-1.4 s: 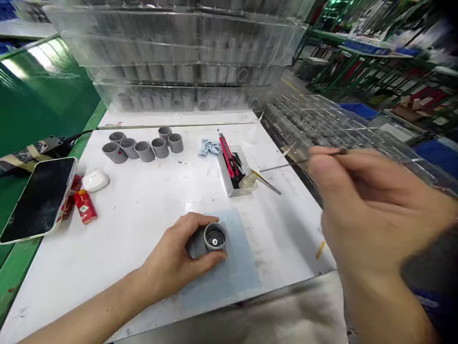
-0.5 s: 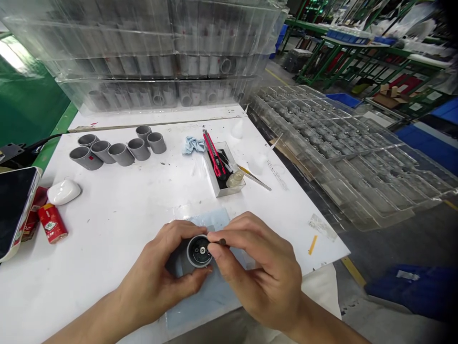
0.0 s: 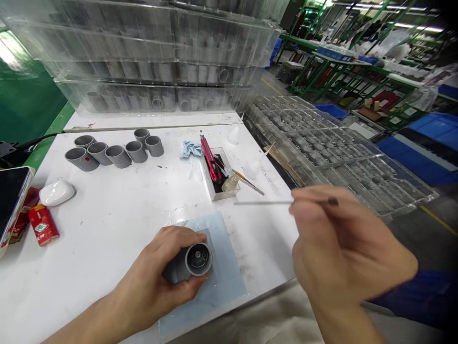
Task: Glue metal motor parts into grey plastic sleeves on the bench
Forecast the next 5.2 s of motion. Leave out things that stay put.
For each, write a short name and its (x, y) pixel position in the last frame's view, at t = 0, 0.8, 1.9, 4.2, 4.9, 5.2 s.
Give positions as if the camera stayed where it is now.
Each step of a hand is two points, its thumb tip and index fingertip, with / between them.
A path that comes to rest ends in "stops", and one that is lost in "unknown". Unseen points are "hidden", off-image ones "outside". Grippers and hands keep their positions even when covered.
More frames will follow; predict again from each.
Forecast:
grey plastic sleeve: (190, 262) (195, 270) (197, 271) hidden hidden hidden
thin metal rod with knob: (286, 203) (279, 277) (301, 232) (243, 175) stops
white glue squeeze bottle: (258, 163) (258, 163) (258, 163) (299, 244) (313, 296) (299, 299)
grey plastic sleeve: (82, 159) (82, 159) (82, 159) (79, 184) (192, 265) (195, 266)
left hand: (196, 268)/(206, 243) (200, 275)/(217, 248) (202, 277)/(220, 249) (91, 188)/(86, 198) (190, 269)/(186, 242) (186, 254)/(191, 243)
right hand: (287, 204)/(294, 196) (277, 272)/(265, 267) (304, 220)/(307, 222) (294, 248)/(290, 226) (312, 295)/(276, 268) (284, 296)/(267, 275)

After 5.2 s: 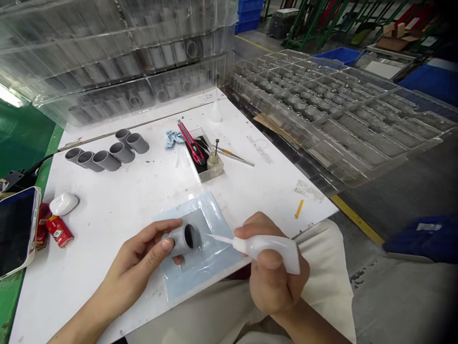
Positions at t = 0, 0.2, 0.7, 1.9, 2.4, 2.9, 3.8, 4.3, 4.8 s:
white glue squeeze bottle: (269, 251) (258, 249) (253, 247) (253, 248) (254, 249) (257, 250) (257, 243) (254, 242) (253, 241)
left hand: (173, 232)/(183, 223) (175, 232)/(184, 226) (179, 236)/(186, 229) (179, 249)/(187, 233) (179, 250)/(188, 231) (179, 250)/(187, 232) (183, 258)/(183, 236) (182, 260)/(184, 238) (183, 260)/(185, 240)
right hand: (258, 252)/(242, 236) (241, 250)/(231, 236) (238, 249)/(230, 233) (240, 251)/(231, 232) (242, 252)/(232, 235) (248, 251)/(234, 239) (250, 244)/(234, 229) (245, 242)/(232, 229) (245, 240)/(232, 227)

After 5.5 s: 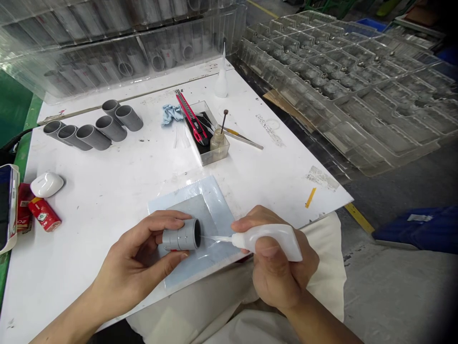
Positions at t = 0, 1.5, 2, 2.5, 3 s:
white glue squeeze bottle: (270, 239) (251, 234) (252, 230) (256, 228) (262, 231)
left hand: (180, 249)/(183, 226) (176, 245)/(176, 236) (178, 244)/(177, 236) (179, 246)/(177, 230) (178, 241)/(175, 220)
right hand: (256, 238)/(239, 228) (234, 227)/(218, 242) (238, 224)/(221, 233) (244, 222)/(228, 221) (252, 227)/(231, 228)

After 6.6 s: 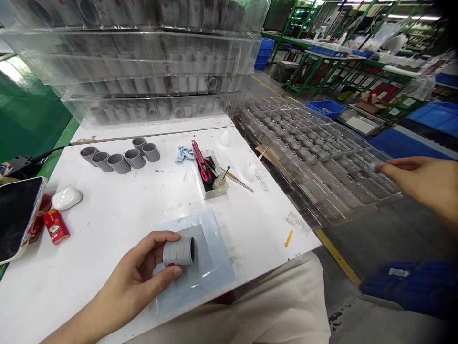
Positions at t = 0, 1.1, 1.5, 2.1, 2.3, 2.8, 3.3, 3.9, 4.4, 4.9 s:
thin metal rod with knob: (225, 174) (225, 174) (225, 174) (225, 174) (225, 174) (225, 174) (225, 174) (225, 174) (237, 166) (197, 230)
grey plastic sleeve: (179, 251) (182, 259) (181, 258) (180, 257) (181, 258) (180, 259) (177, 256) (184, 246) (183, 239) (182, 240)
round metal motor part: hidden (246, 228) (201, 259) (201, 260) (201, 260) (199, 260) (200, 254) (189, 244) (187, 239) (186, 240)
left hand: (178, 260)/(178, 239) (178, 264)/(180, 242) (178, 267)/(181, 245) (176, 267)/(179, 251) (176, 268)/(179, 252) (177, 270)/(179, 254) (177, 269)/(171, 233) (189, 253)/(194, 230) (185, 250)/(182, 215) (184, 250)/(184, 215)

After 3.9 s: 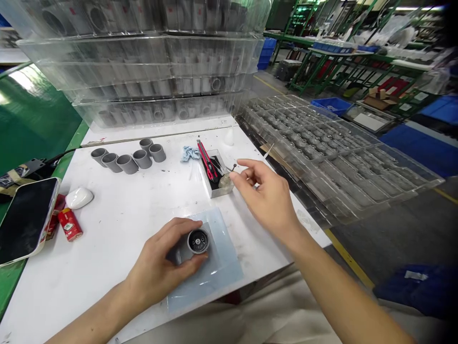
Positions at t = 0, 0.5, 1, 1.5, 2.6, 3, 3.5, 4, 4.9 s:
thin metal rod with knob: (232, 170) (246, 163) (207, 227) (208, 223) (213, 237) (215, 242) (217, 238) (258, 184) (231, 170)
grey plastic sleeve: (193, 244) (192, 237) (191, 238) (193, 238) (197, 252) (199, 252) (198, 251) (197, 250) (176, 253)
left hand: (198, 251)/(203, 228) (194, 248)/(191, 213) (193, 248)/(193, 213) (192, 248)/(193, 215) (193, 262)/(203, 229) (195, 261)/(202, 225) (195, 262)/(201, 222) (193, 259)/(201, 222) (166, 260)/(188, 243)
right hand: (234, 175)/(236, 168) (252, 159)/(249, 158) (209, 227)/(202, 223) (207, 225)/(201, 220) unknown

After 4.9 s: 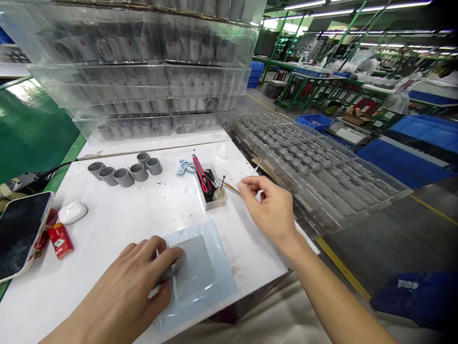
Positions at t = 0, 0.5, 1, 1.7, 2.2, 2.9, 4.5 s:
white glue squeeze bottle: (250, 176) (254, 179) (276, 203) (289, 255) (275, 273) (258, 280) (255, 281)
grey plastic sleeve: (123, 177) (123, 177) (123, 177) (170, 253) (185, 267) (180, 269) (181, 273)
right hand: (239, 185)/(242, 182) (251, 181)/(251, 172) (273, 202)/(272, 192) (268, 247)/(272, 233) (282, 274)/(252, 259) (252, 280)/(239, 261) (243, 282)/(236, 265)

